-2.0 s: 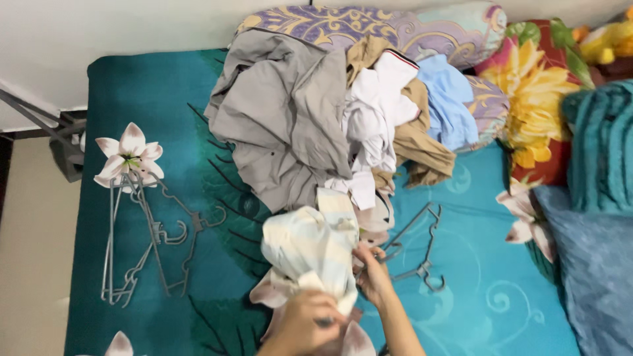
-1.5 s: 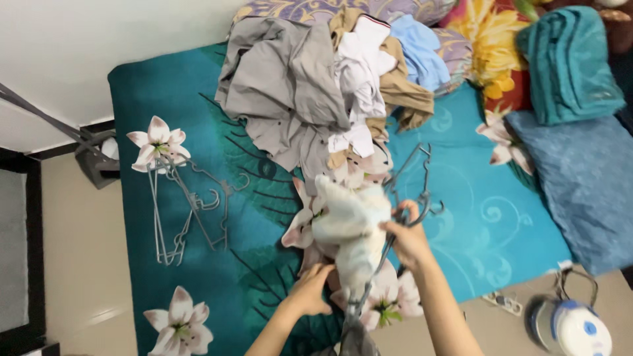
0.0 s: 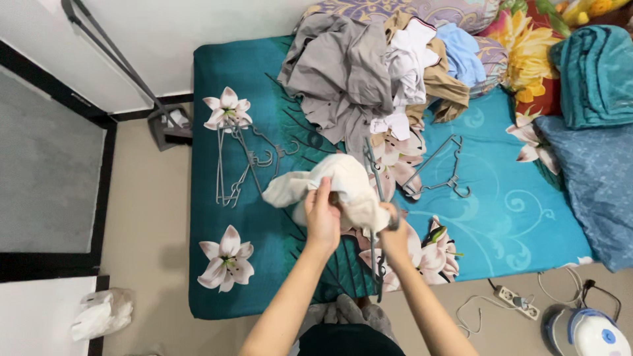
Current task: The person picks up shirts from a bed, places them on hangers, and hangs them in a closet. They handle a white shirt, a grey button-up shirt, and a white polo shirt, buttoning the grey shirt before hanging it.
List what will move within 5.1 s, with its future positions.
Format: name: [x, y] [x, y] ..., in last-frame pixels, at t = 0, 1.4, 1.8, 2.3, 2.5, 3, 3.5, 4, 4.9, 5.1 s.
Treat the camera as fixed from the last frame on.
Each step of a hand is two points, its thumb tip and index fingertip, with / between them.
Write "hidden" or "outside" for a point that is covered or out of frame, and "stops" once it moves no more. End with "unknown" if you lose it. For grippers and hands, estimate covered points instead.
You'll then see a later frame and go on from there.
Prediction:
cream and pale blue striped polo shirt: [334, 190] [367, 212] [335, 210] [293, 198] [300, 196] [301, 201] [293, 221] [282, 221] [265, 225] [264, 223]
grey plastic hanger: [378, 218] [399, 173] [418, 170] [391, 196] [378, 196] [334, 207] [315, 207] [304, 201] [306, 210] [311, 208]
left hand: [323, 182]/[332, 180] [346, 207]/[348, 187] [310, 172]/[319, 171] [284, 164]/[291, 141] [282, 162]/[289, 142] [296, 165]/[296, 145] [302, 183]/[306, 164] [295, 189]/[298, 174] [314, 199]/[307, 195] [306, 196]/[304, 187]
right hand: [372, 220]/[375, 209] [398, 176]/[398, 178] [438, 159]/[426, 165] [434, 189]/[420, 181] [404, 184]/[391, 176] [349, 192]/[337, 186] [328, 188]/[322, 184] [330, 182]/[323, 178] [329, 200]/[325, 181] [342, 214]/[327, 190]

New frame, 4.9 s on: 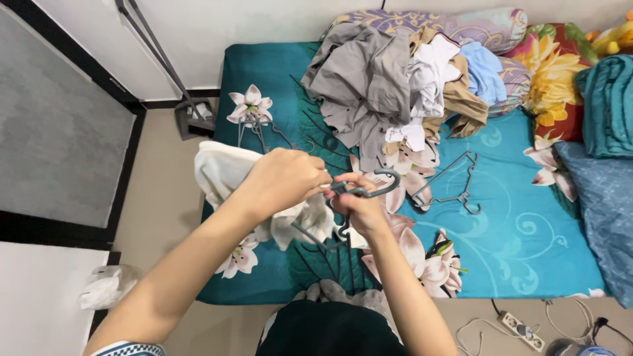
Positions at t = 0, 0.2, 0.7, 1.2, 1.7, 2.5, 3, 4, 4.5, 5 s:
cream and pale blue striped polo shirt: [277, 210] [276, 207] [276, 206] [281, 203] [310, 211] [390, 235] [394, 238] [433, 184] [421, 183] [396, 189]
grey plastic hanger: [316, 203] [321, 198] [324, 199] [317, 184] [346, 198] [426, 210] [415, 213] [435, 169] [412, 161] [393, 165]
left hand: [325, 190]/[319, 186] [317, 186]/[317, 178] [326, 181]/[323, 173] [298, 162]/[301, 151] [330, 183]/[336, 172] [416, 201]/[416, 195] [403, 204]/[403, 203] [427, 161]/[429, 155] [395, 161]/[392, 154] [378, 159]/[377, 146]
right hand: [339, 197]/[337, 179] [350, 212]/[338, 188] [328, 230]/[330, 213] [353, 232]/[347, 224] [377, 247]/[374, 238] [450, 270]/[443, 256] [451, 250]/[438, 239] [486, 178]/[482, 162] [489, 165]/[488, 147] [455, 183]/[445, 179]

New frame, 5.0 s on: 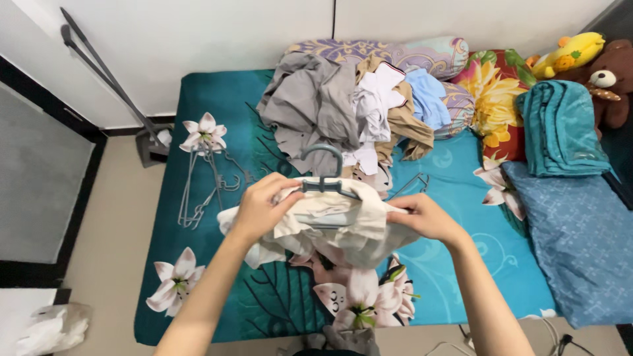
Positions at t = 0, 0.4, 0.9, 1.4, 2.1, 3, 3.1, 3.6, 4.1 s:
cream and pale blue striped polo shirt: [324, 225] [320, 234] [328, 255] [313, 269] [311, 220] [277, 241] [276, 242] [302, 229] [311, 241]
grey plastic hanger: [321, 201] [315, 208] [332, 232] [326, 227] [326, 183] [332, 201] [331, 201] [338, 199] [300, 206]
left hand: [300, 197]/[298, 184] [262, 189]/[272, 180] [295, 220]/[280, 221] [312, 224]/[294, 215] [254, 175]/[255, 167] [224, 215]/[227, 208] [229, 227]/[228, 214] [229, 247]/[216, 213] [239, 227]/[237, 220]
right hand: [388, 217]/[381, 211] [387, 228]/[381, 215] [400, 256]/[395, 250] [338, 217]/[329, 205] [341, 177]/[330, 160] [364, 199]/[352, 185] [362, 199]/[351, 185] [352, 196]/[344, 183] [310, 203]/[296, 188]

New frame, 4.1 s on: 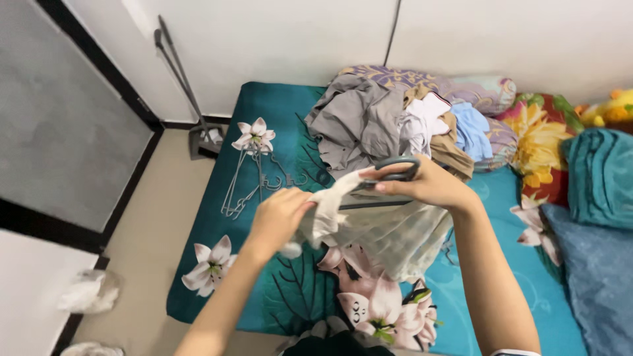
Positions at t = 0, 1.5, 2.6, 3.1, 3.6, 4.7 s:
cream and pale blue striped polo shirt: [376, 225] [304, 272] outside outside hidden hidden
grey plastic hanger: [371, 193] [292, 261] outside hidden hidden hidden
left hand: [313, 204]/[312, 197] [232, 336]/[222, 331] outside unknown
right hand: [382, 191]/[369, 177] [367, 202]/[356, 186] outside outside unknown

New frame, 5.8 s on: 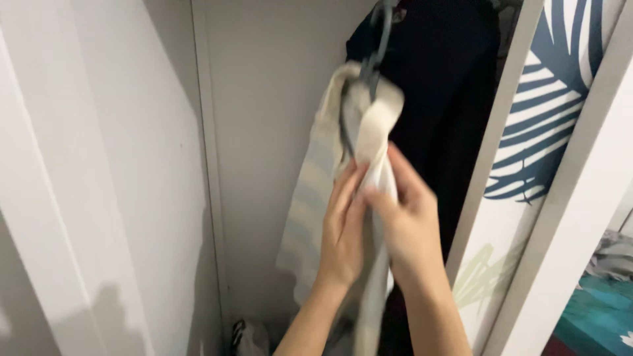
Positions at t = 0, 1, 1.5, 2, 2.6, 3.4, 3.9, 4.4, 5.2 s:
cream and pale blue striped polo shirt: [336, 198] [359, 160] [365, 142] [350, 146] [350, 146] hidden hidden hidden hidden
grey plastic hanger: [361, 99] [381, 0] outside hidden hidden hidden hidden hidden hidden
left hand: [360, 190]/[365, 160] [411, 42]/[394, 22] [414, 90]/[405, 62] [349, 330]/[350, 318] outside outside outside outside outside
right hand: [369, 186]/[382, 144] [402, 13]/[402, 9] [428, 29]/outside [350, 314]/[356, 276] outside outside outside outside outside

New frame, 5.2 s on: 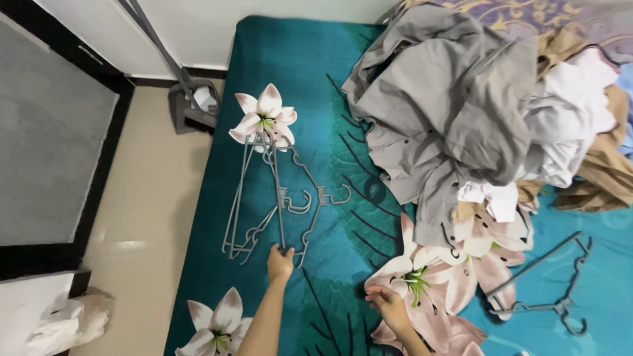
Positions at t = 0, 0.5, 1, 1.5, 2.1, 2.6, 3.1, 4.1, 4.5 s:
grey plastic hanger: [302, 201] [353, 209] [502, 258] [563, 278] [558, 248] outside outside hidden outside
grey button-up shirt: [445, 109] [445, 109] [445, 109] [449, 101] [513, 141] [569, 323] outside hidden outside
left hand: [293, 246]/[278, 242] [339, 270]/[340, 269] [403, 262]/[400, 253] [488, 166]/[481, 153] [494, 264]/[494, 233] [426, 291]/[423, 269] outside outside outside
right hand: [372, 294]/[366, 287] [374, 267]/[379, 256] [537, 262]/[512, 276] [556, 284]/[554, 275] [545, 207]/[544, 207] [548, 283]/[583, 252] outside unknown

